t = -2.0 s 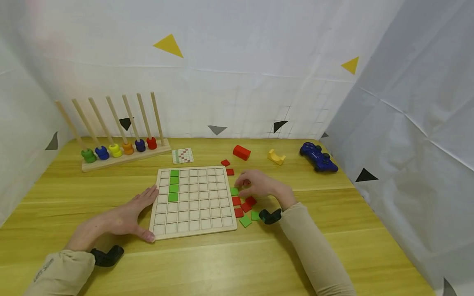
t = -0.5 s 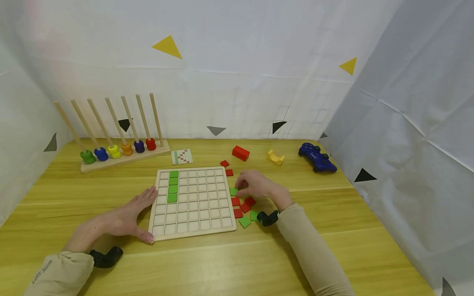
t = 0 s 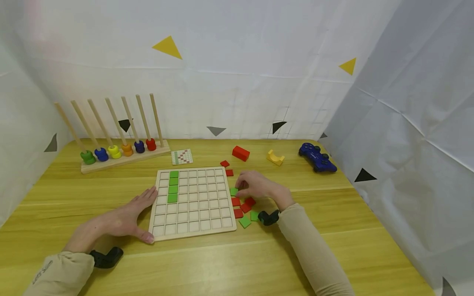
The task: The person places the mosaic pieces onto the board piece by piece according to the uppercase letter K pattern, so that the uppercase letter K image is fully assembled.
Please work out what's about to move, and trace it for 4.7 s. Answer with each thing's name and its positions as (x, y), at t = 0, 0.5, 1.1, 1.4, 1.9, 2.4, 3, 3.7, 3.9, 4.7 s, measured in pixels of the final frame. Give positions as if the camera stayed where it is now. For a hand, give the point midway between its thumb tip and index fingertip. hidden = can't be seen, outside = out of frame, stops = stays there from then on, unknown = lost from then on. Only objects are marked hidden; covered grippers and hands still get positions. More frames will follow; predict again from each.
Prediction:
green square mosaic tile: (233, 192) (233, 189) (224, 186) (203, 189) (182, 196) (175, 205) (172, 209) (172, 207) (172, 207) hidden
right hand: (240, 193) (241, 191) (232, 188) (212, 192) (190, 197) (182, 206) stops

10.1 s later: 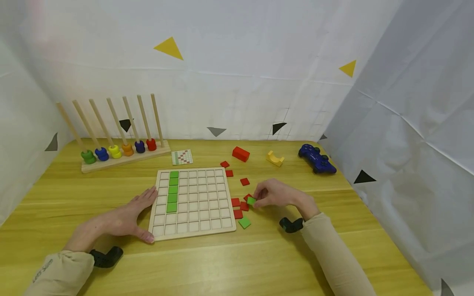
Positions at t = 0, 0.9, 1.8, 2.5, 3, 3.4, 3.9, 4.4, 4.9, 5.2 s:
green square mosaic tile: (251, 201) (198, 203) (176, 214) (171, 218) stops
right hand: (258, 203) (207, 206) (185, 215) (179, 219) (179, 219) (180, 217) (180, 217) (180, 217) (189, 210) (217, 203)

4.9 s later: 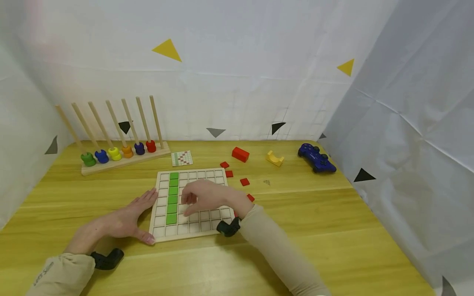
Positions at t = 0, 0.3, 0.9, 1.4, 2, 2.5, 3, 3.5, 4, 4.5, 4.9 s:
green square mosaic tile: hidden (245, 223) (245, 223) (245, 223) (244, 222) (244, 222) (243, 220) (242, 217) (242, 216) (239, 210) (227, 206)
right hand: (189, 211) (217, 204) (250, 206) (253, 211) (252, 221) (252, 223) (251, 220) (250, 218) (249, 217) (247, 211) (235, 209)

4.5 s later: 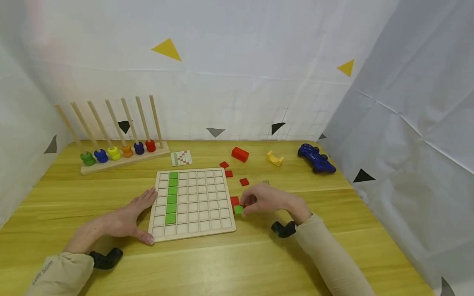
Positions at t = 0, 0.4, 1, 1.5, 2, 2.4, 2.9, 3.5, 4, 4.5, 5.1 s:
green square mosaic tile: (238, 210) (226, 206) (193, 211) (175, 219) (171, 229) stops
right hand: (247, 211) (234, 209) (202, 213) (183, 220) (179, 229) (179, 231) (179, 230) (179, 230) (178, 230) (179, 230) (181, 218)

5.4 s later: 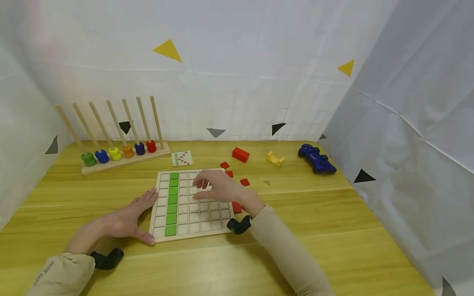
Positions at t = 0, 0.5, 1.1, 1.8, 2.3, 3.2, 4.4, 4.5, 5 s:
red square mosaic tile: (245, 182) (245, 182) (245, 182) (243, 182) (241, 178) (222, 173) (210, 174) stops
right hand: (199, 193) (230, 172) (250, 180) (250, 184) (247, 181) (228, 174) (217, 176) stops

